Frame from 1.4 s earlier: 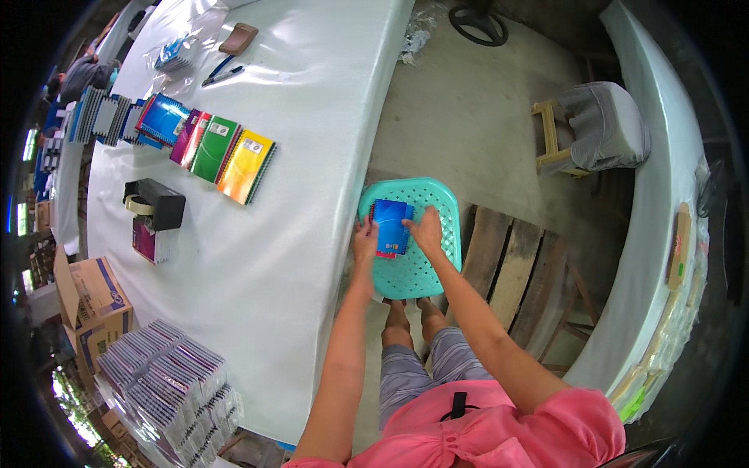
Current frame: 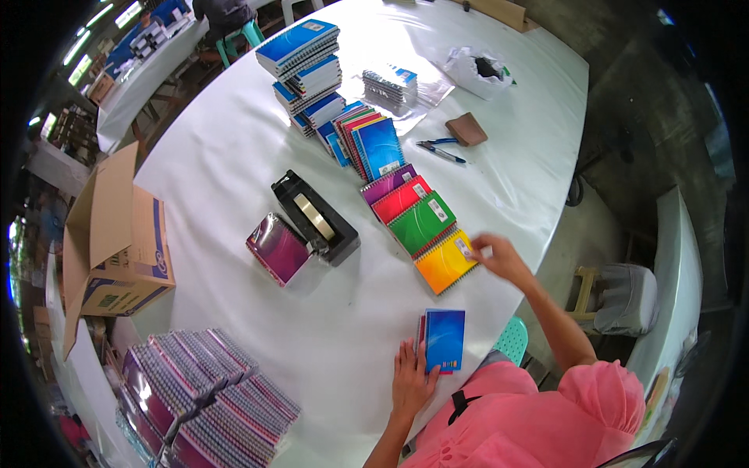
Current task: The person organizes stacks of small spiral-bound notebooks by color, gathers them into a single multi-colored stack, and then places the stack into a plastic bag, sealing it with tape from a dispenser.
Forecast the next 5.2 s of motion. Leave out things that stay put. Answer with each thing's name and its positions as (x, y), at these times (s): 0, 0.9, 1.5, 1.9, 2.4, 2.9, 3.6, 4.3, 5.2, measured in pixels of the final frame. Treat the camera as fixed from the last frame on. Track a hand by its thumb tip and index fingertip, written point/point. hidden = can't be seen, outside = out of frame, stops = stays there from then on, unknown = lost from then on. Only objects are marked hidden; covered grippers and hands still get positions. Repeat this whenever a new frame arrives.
blue spiral notebook: (445, 339) (444, 337) (444, 337) (444, 337) (444, 337) (444, 337) (444, 337) (444, 337) (443, 323)
pink and blue notebook pair: (424, 342) (407, 349) (407, 349) (407, 349) (407, 349) (407, 349) (407, 349) (407, 349) (406, 367)
yellow spiral notebook: (447, 261) (459, 273) stops
green spiral notebook: (421, 223) (435, 225) (445, 231) stops
red spiral notebook: (400, 199) (422, 199) (436, 205) stops
purple spiral notebook: (387, 184) (424, 189) (432, 194) stops
multicolored notebook stack with blue cover: (373, 145) (373, 145) (375, 145) (375, 146) (382, 156) (374, 159) (401, 167) (423, 143) (528, 143)
left hand: (438, 366)/(420, 342) (424, 359)/(398, 337) (370, 164)/(333, 158) (373, 170)/(343, 157) (378, 178)/(329, 163) (334, 171)/(310, 174) (400, 197)/(351, 162) (431, 168)/(380, 146) (458, 315)/(406, 306)
right hand: (466, 259)/(471, 246) (423, 176)/(421, 169) (374, 154)/(376, 134) (373, 157)/(379, 139) (392, 172)/(378, 138) (381, 159)/(371, 143) (415, 184)/(395, 142) (433, 165)/(410, 129) (451, 183)/(442, 169)

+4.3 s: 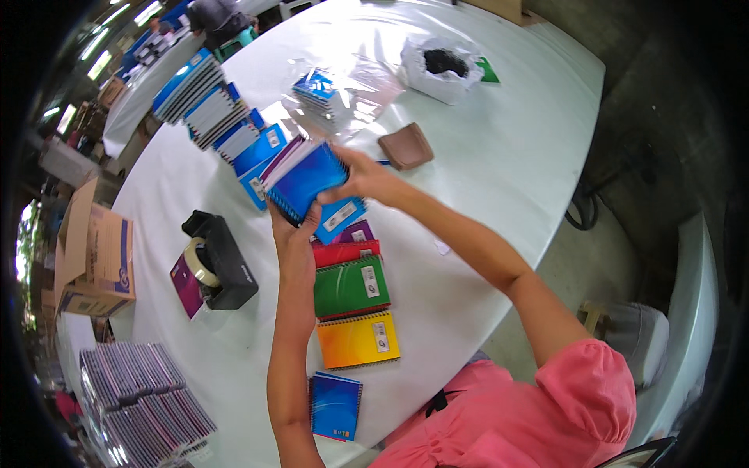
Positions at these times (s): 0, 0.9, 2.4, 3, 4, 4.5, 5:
blue spiral notebook: (336, 406) (337, 391) (340, 398) (348, 410) (353, 412) (342, 408) (335, 391)
pink and blue notebook pair: (312, 404) (310, 419) (336, 378) (365, 409) (376, 416) (356, 400) (336, 373)
yellow spiral notebook: (358, 339) (358, 339) (358, 339) (346, 344) (365, 357) (345, 369) (325, 380)
multicolored notebook stack with blue cover: (303, 179) (493, 162) stops
left hand: (324, 208)/(275, 181) (355, 387)/(290, 367) (344, 421)/(299, 397) (354, 417)/(339, 401) (363, 422)/(350, 407) (339, 411)/(284, 393) (337, 400)/(313, 370)
right hand: (322, 205)/(309, 157) (354, 226)/(348, 206) (342, 402)/(327, 391) (367, 346)/(353, 314) (373, 348)/(362, 324) (315, 407)/(278, 404) (254, 396)/(247, 373)

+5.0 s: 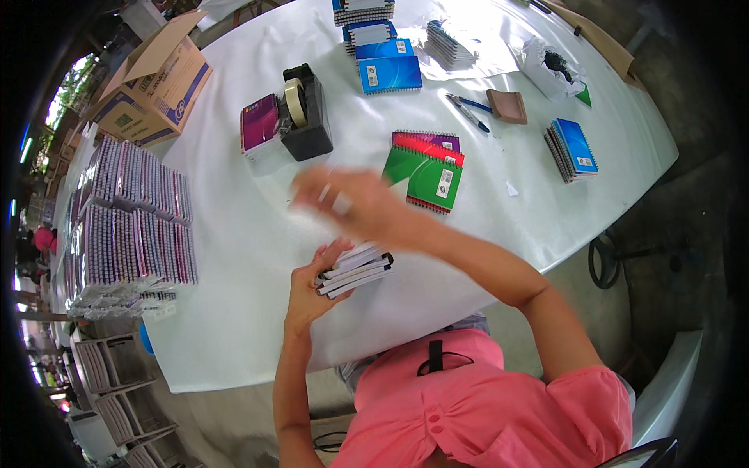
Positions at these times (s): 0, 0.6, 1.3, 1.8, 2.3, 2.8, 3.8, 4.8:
blue spiral notebook: (355, 282) (351, 275) (372, 251) (378, 266) (384, 271) (386, 265) (380, 271) (386, 265)
pink and blue notebook pair: (353, 274) (349, 265) (371, 230) hidden hidden hidden hidden hidden
yellow spiral notebook: (355, 262) (351, 252) (368, 215) (367, 243) hidden hidden hidden hidden
green spiral notebook: (426, 178) (420, 187) (377, 208) hidden hidden hidden hidden hidden
red spiral notebook: (427, 149) (414, 217) (357, 203) hidden hidden hidden hidden hidden
purple spiral notebook: (431, 139) (420, 146) (368, 190) (359, 212) (376, 228) (371, 218) (370, 223) (358, 228)
left hand: (353, 291)/(345, 249) (354, 279)/(345, 242) (371, 253)/(307, 215) (388, 286)/(310, 215) (385, 274)/(302, 216) (404, 278)/(324, 218) (377, 282)/(333, 233) (378, 277)/(335, 228)
right hand: (301, 215)/(306, 191) (422, 196)/(424, 166) (401, 272)/(392, 198) (388, 291)/(386, 201) (388, 294)/(389, 221) (389, 283)/(386, 216) (387, 282)/(385, 210) (395, 282)/(368, 218)

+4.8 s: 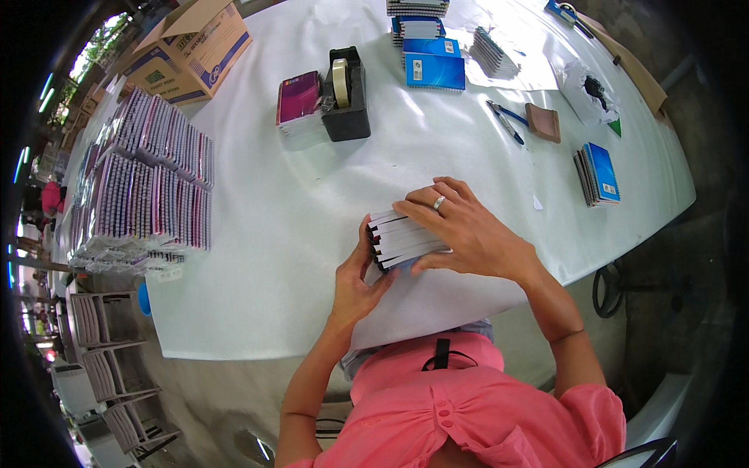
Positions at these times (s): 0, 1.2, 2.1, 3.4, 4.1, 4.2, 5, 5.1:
blue spiral notebook: (410, 257) (410, 262) (454, 276) (401, 266) (402, 271) (402, 271) (489, 202) (482, 184)
purple spiral notebook: (390, 216) (400, 213) (403, 211) (397, 210) (408, 217) (408, 217) (409, 211) (406, 209)
left hand: (397, 269)/(362, 214) (399, 272)/(359, 218) (393, 286)/(372, 215) (406, 270)/(358, 215) (411, 273)/(369, 213) (411, 273)/(369, 213) (411, 266)/(373, 212) (409, 264)/(372, 211)
right hand: (417, 276)/(401, 208) (423, 266)/(450, 201) (473, 270)/(492, 264) (426, 268)/(450, 236) (461, 244)/(465, 232) (471, 237)/(476, 227) (489, 221)/(498, 211) (488, 210)/(505, 194)

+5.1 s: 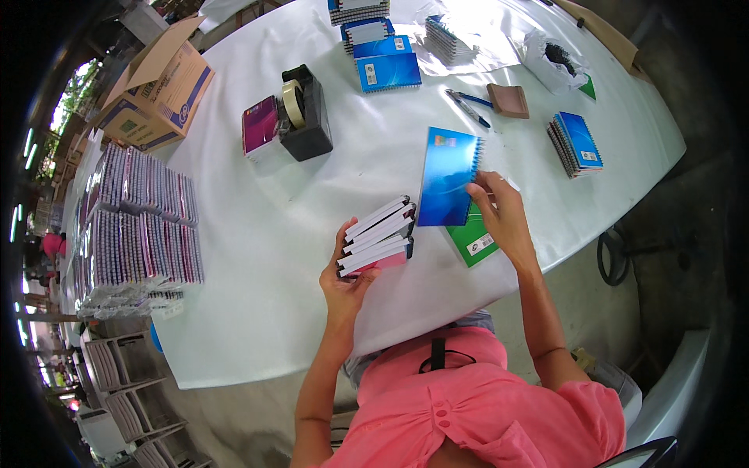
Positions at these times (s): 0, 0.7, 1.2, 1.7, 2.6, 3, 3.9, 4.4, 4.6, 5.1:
blue spiral notebook: (448, 177) (425, 182) (421, 180) (411, 266) (399, 311) (394, 334) (414, 277) (411, 271) (393, 275) (513, 169)
pink and blue notebook pair: (380, 261) hidden hidden hidden hidden (392, 323) hidden hidden hidden hidden
yellow spiral notebook: hidden hidden hidden hidden (396, 265) (389, 310) hidden hidden hidden hidden
purple spiral notebook: (376, 215) (384, 219) (375, 206) (376, 203) (394, 229) (385, 260) (409, 229) (401, 227) hidden hidden
left hand: (386, 270)/(344, 223) (384, 305)/(340, 223) (391, 266)/(343, 219) (374, 280)/(344, 218) (374, 349)/(367, 237) (386, 297)/(348, 252) (423, 284)/(366, 210) (400, 280)/(379, 241) (395, 278)/(378, 250) (416, 260)/(382, 203)
right hand: (462, 202)/(478, 182) (418, 274)/(428, 239) (431, 188)/(454, 158) (440, 282)/(433, 285) (412, 270)/(414, 189) (412, 294)/(397, 265) (415, 290)/(423, 218) (427, 292)/(420, 214) (417, 289)/(393, 217) (531, 154)/(532, 146)

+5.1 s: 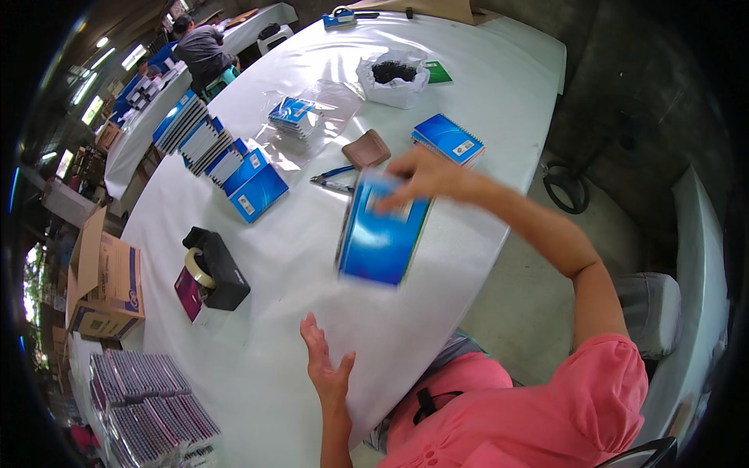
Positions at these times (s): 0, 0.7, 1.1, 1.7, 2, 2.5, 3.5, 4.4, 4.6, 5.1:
blue spiral notebook: (384, 229) (460, 122) (445, 118) stops
thin stack of blue notebooks: (259, 194) (259, 194) (268, 192) (286, 230) (286, 231) (288, 232) (290, 225) (299, 217) (290, 228) (284, 231)
left hand: (355, 348)/(304, 318) (311, 272)/(276, 249) (259, 213)/(228, 211) (284, 260)/(256, 249) (282, 259)/(252, 250) (286, 256)/(256, 246) (283, 249)/(257, 235) (285, 247)/(259, 230) (287, 247)/(261, 230) (283, 253)/(258, 235)
right hand: (386, 210)/(393, 193) (459, 103)/(478, 108) (408, 107)/(412, 93) (292, 212)/(298, 205) (296, 214)/(300, 209) (298, 210)/(302, 200) (295, 206)/(299, 191) (300, 196)/(309, 184) (280, 162)/(298, 153) (254, 159)/(276, 157)

